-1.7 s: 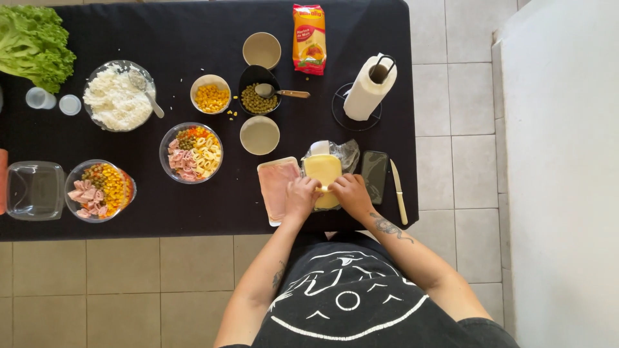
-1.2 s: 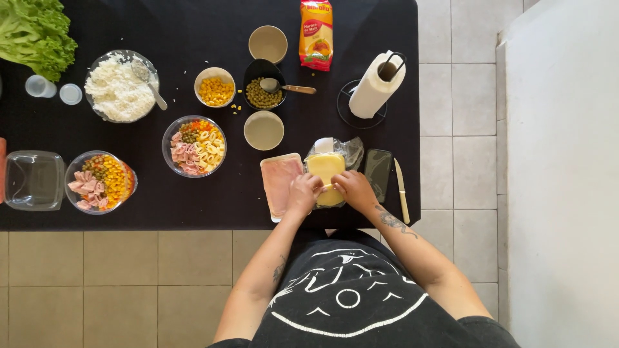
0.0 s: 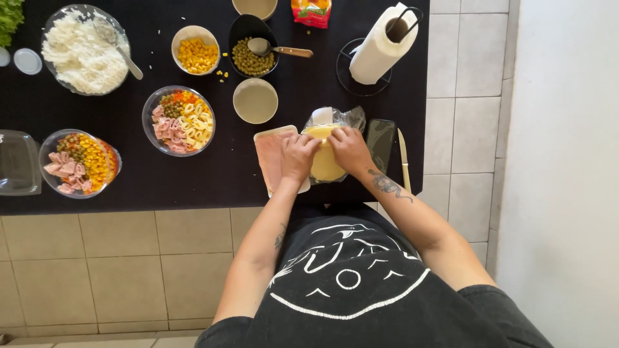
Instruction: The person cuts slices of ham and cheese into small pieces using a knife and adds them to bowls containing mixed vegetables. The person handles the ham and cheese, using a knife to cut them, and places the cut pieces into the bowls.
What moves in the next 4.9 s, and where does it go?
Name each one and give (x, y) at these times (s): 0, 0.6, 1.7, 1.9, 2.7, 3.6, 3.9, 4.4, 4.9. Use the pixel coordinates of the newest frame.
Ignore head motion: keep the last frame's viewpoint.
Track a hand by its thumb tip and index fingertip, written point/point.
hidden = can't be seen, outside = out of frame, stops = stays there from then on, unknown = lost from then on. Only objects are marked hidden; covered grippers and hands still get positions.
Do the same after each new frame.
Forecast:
yellow cheese slice: (323, 137) (316, 130) (366, 167) (362, 172) (365, 176) (372, 164) (361, 158) (366, 156) (372, 156)
yellow cheese slice: hidden (327, 158) (327, 158) (327, 158) (327, 154) (329, 154) (328, 152) (330, 172) (331, 149)
left hand: (321, 148)/(320, 143) (314, 131)/(312, 129) (333, 138)/(334, 128) (336, 140)/(340, 133) (335, 133)/(333, 125) (331, 149)/(328, 145) (325, 145)/(323, 144) (331, 172)/(335, 172) (333, 149)/(334, 149)
right hand: (332, 142)/(329, 141) (327, 138)/(320, 131) (367, 170)/(363, 166) (364, 174)/(358, 172) (367, 179)/(364, 175) (369, 172)/(369, 163) (359, 166)/(356, 161) (362, 164)/(358, 159) (368, 163)/(364, 157)

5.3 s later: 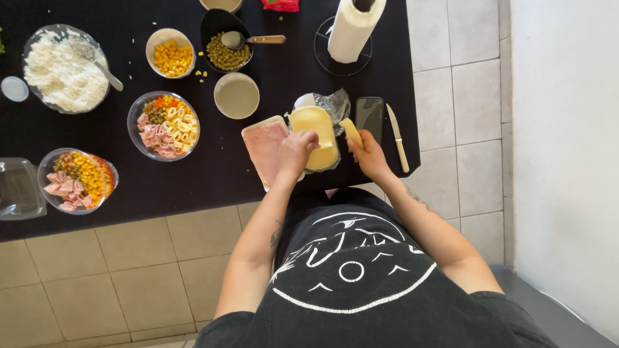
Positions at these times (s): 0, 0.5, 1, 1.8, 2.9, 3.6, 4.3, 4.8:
yellow cheese slice: (352, 133) (327, 141) (323, 135) (319, 124) (338, 99) (306, 131) (217, 235) (220, 263)
yellow cheese slice: (313, 129) (310, 128) (308, 124) (306, 118) (311, 105) (287, 143) (206, 243) (214, 269)
left hand: (319, 146)/(317, 142) (313, 153)/(312, 148) (309, 141)/(306, 137) (308, 133)/(305, 133) (303, 106)/(306, 102) (284, 142)/(279, 132) (206, 241)/(200, 227) (225, 269)/(216, 260)
right hand: (350, 141)/(349, 137) (326, 147)/(327, 139) (323, 141)/(323, 133) (318, 135)/(321, 123) (341, 99)/(338, 102) (307, 132)/(308, 120) (219, 232)/(218, 224) (224, 260)/(222, 256)

